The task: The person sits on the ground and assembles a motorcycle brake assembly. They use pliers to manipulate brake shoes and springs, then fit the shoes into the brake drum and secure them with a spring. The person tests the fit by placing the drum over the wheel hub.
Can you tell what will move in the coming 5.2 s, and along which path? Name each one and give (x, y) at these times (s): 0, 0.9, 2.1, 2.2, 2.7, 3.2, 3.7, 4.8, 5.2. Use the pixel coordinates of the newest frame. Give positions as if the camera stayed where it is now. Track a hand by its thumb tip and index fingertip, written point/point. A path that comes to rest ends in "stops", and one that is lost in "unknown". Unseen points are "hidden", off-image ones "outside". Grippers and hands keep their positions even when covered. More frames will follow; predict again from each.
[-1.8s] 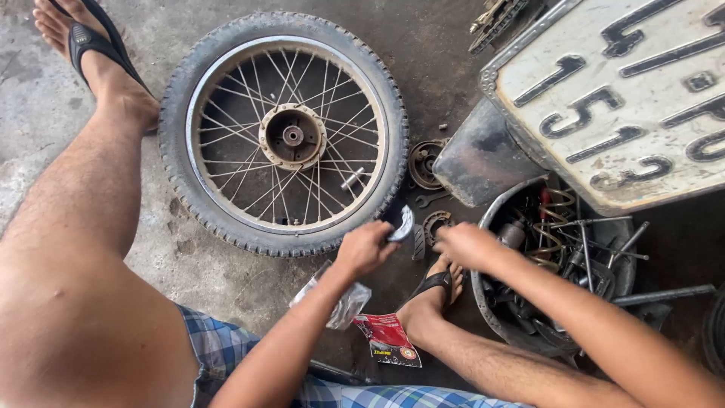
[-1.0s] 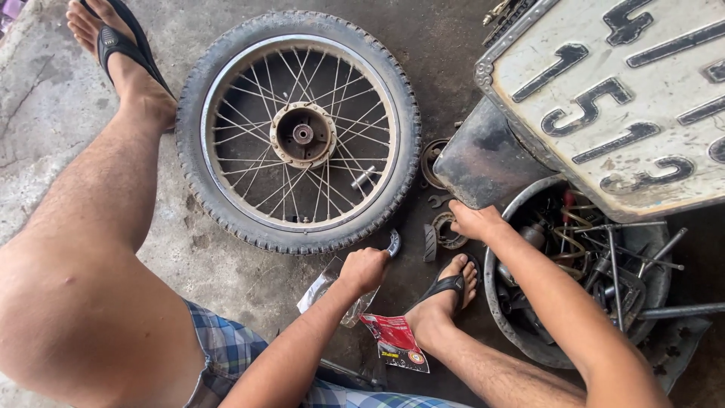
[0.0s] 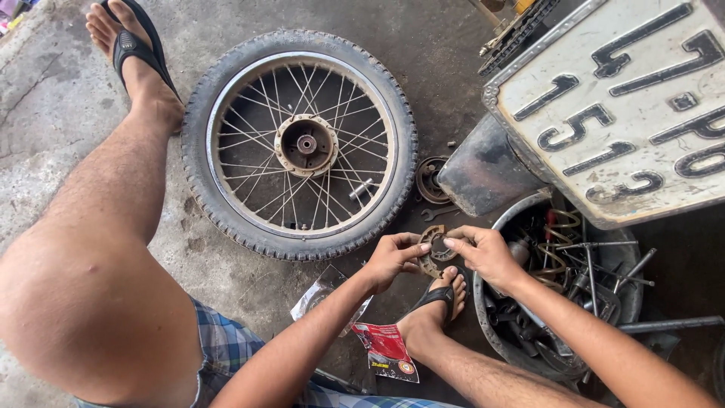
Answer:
worn brown brake shoe: (426, 253) (388, 284) hidden hidden hidden (381, 282) stops
small brake spring: hidden hidden (431, 258) (432, 257) (433, 258) (457, 236) (486, 225) hidden hidden
left hand: (429, 246)/(427, 242) (380, 291)/(377, 284) (427, 260)/(427, 255) (423, 257)/(427, 252) (428, 264)/(425, 255) (384, 261)/(380, 254) (399, 262)/(394, 246) (410, 231)/(408, 232) (403, 224)/(404, 223)
right hand: (449, 242)/(444, 238) (446, 253)/(442, 241) (442, 260)/(434, 246) (443, 258)/(436, 247) (441, 255)/(436, 247) (458, 234)/(460, 233) (489, 224)/(488, 220) (580, 231)/(580, 246) (497, 236)/(497, 235)

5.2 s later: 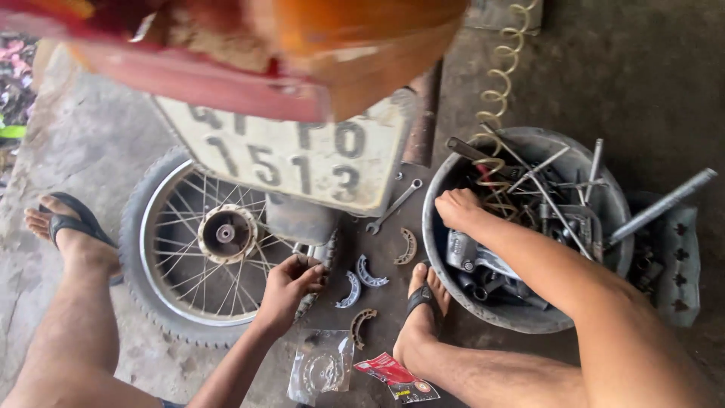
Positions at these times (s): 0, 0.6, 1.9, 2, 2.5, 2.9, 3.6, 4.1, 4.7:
green-handled pliers: hidden (487, 161) (374, 248) (376, 248) (377, 248) (375, 250) (372, 251) (371, 251) (382, 241)
left hand: (318, 271)/(321, 268) (304, 257)/(311, 257) (341, 243)/(345, 239) (343, 245)/(346, 239) (347, 244)/(351, 244) (347, 243)/(351, 246) (347, 244)/(350, 246) (347, 245)/(350, 246) (350, 248)/(348, 240)
right hand: (451, 213)/(452, 212) (491, 150)/(497, 153) (374, 267)/(385, 273) (381, 266)/(388, 269) (382, 265)/(384, 261) (380, 269)/(385, 256) (377, 267)/(381, 260) (378, 267)/(381, 258) (377, 258)/(384, 263)

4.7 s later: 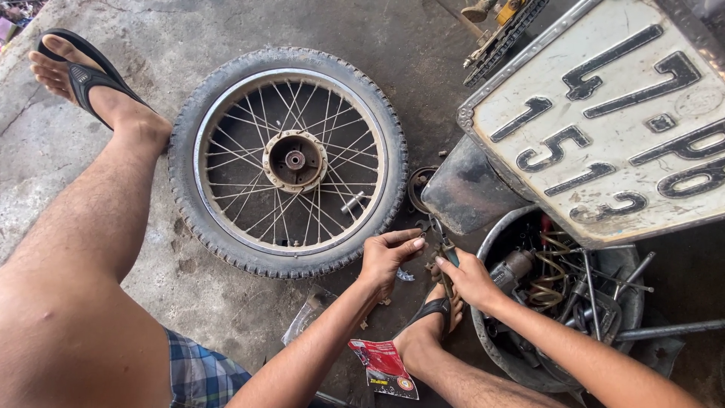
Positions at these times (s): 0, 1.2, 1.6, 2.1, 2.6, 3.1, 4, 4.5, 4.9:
green-handled pliers: (446, 247) (438, 241) (437, 234) (434, 233) (432, 233) (432, 233) (423, 240) stops
small brake spring: (423, 235) (452, 252) (455, 250) (454, 249) (453, 252) (454, 254) (435, 271) (416, 263) (411, 254)
left hand: (423, 241)/(417, 231) (454, 261)/(448, 241) (455, 254)/(456, 242) (450, 249)/(458, 241) (447, 245)/(457, 240) (449, 247)/(464, 242) (431, 272)/(435, 259) (406, 264)/(410, 253) (404, 249)/(403, 233)
right hand: (435, 261)/(435, 268) (435, 264)/(432, 275) (444, 264)/(437, 270) (447, 261)/(443, 265) (458, 291)/(456, 294) (445, 260)/(446, 263) (431, 246)/(422, 239) (427, 276)/(425, 248) (416, 256)/(414, 251)

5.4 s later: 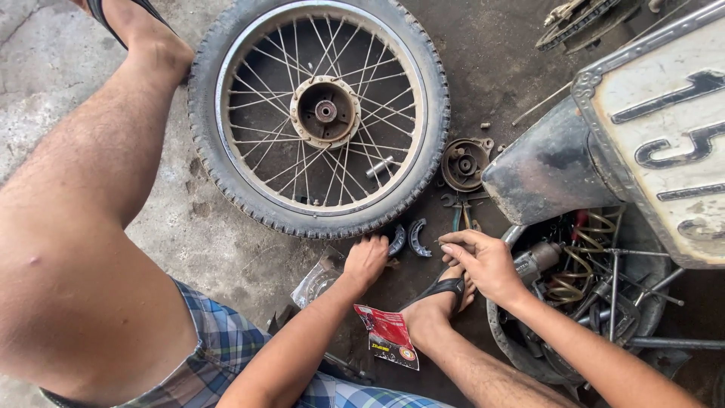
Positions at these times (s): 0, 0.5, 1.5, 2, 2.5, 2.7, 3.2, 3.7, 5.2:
new silver brake shoe: (398, 240) (429, 228) (407, 253) (386, 211) (377, 205) stops
worn brown brake shoe: (391, 264) (391, 264) (391, 264) (391, 264) (391, 264) (391, 264) (391, 264) (365, 268) (379, 267)
small brake spring: (439, 241) (439, 239) (413, 228) hidden hidden hidden hidden hidden hidden
left hand: (378, 249)/(379, 249) (416, 246)/(411, 226) (408, 221)/(413, 222) (398, 205)/(393, 198) (389, 195)/(384, 187) (389, 195)/(384, 187) (390, 202)/(381, 198) (389, 197)/(384, 191) (389, 196)/(386, 191)
right hand: (447, 247)/(442, 239) (443, 243)/(441, 234) (423, 232)/(422, 224) (450, 315)/(457, 309) (393, 382)/(392, 382) (348, 365)/(347, 363) (325, 332)/(327, 328) (377, 267)/(373, 259) (443, 242)/(440, 229)

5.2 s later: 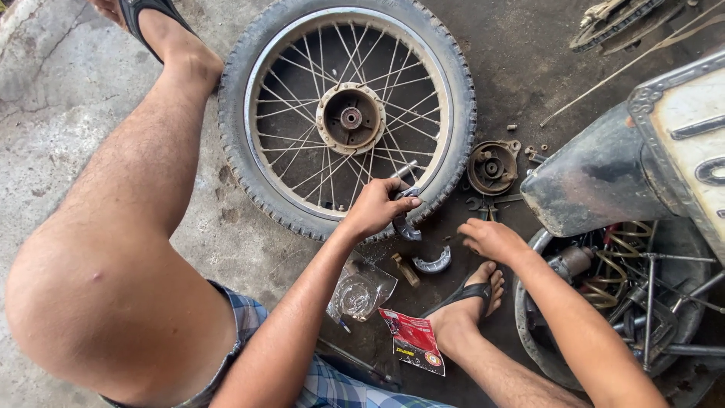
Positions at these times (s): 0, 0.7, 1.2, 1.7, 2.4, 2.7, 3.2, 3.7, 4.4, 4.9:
small brake spring: (447, 238) (428, 220) (414, 225) (408, 222) (407, 221) (414, 220) (408, 222) (410, 222) (406, 225) (404, 223)
left hand: (416, 206)/(412, 200) (414, 201)/(411, 199) (413, 199)/(410, 197) (412, 193)/(409, 191) (409, 191)/(408, 190) (413, 193)/(412, 192) (411, 190)/(409, 190) (409, 188)/(410, 188) (413, 193)/(412, 192) (414, 195)/(410, 193)
right hand: (466, 246)/(463, 234) (435, 220)/(428, 217) (423, 226)/(415, 223) (420, 225)/(412, 221) (414, 225)/(409, 225) (424, 222)/(418, 219) (420, 226)/(414, 222) (418, 226)/(413, 221) stops

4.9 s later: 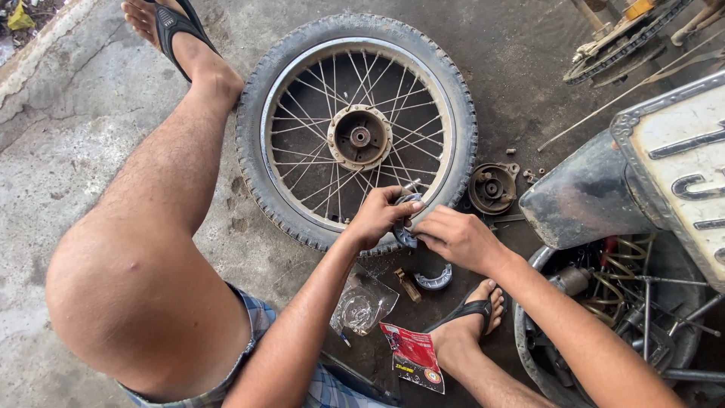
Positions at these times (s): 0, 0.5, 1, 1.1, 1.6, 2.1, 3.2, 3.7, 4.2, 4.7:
new silver brake shoe: (403, 227) (401, 222) (404, 219) (405, 221) (423, 218) (426, 227) (422, 225) (421, 229) (421, 230) (425, 235)
new silver brake shoe: (435, 281) (435, 281) (438, 264) (448, 263) (489, 231) (472, 228) (458, 229) (456, 233) (454, 235) (463, 241)
left hand: (420, 205)/(416, 203) (418, 207)/(417, 203) (421, 204)/(421, 200) (424, 205)/(423, 201) (438, 212)/(437, 207) (445, 222)/(445, 217) (443, 222)/(441, 215) (443, 232)/(439, 215) (442, 233)/(438, 216) (443, 237)/(441, 222)
right hand: (419, 233)/(415, 229) (443, 252)/(460, 258) (438, 255)/(452, 249) (446, 250)/(459, 239) (471, 225)/(473, 210) (462, 234)/(455, 223) (455, 238)/(455, 215) (453, 241)/(456, 220) (449, 242)/(454, 223) (459, 237)/(450, 224)

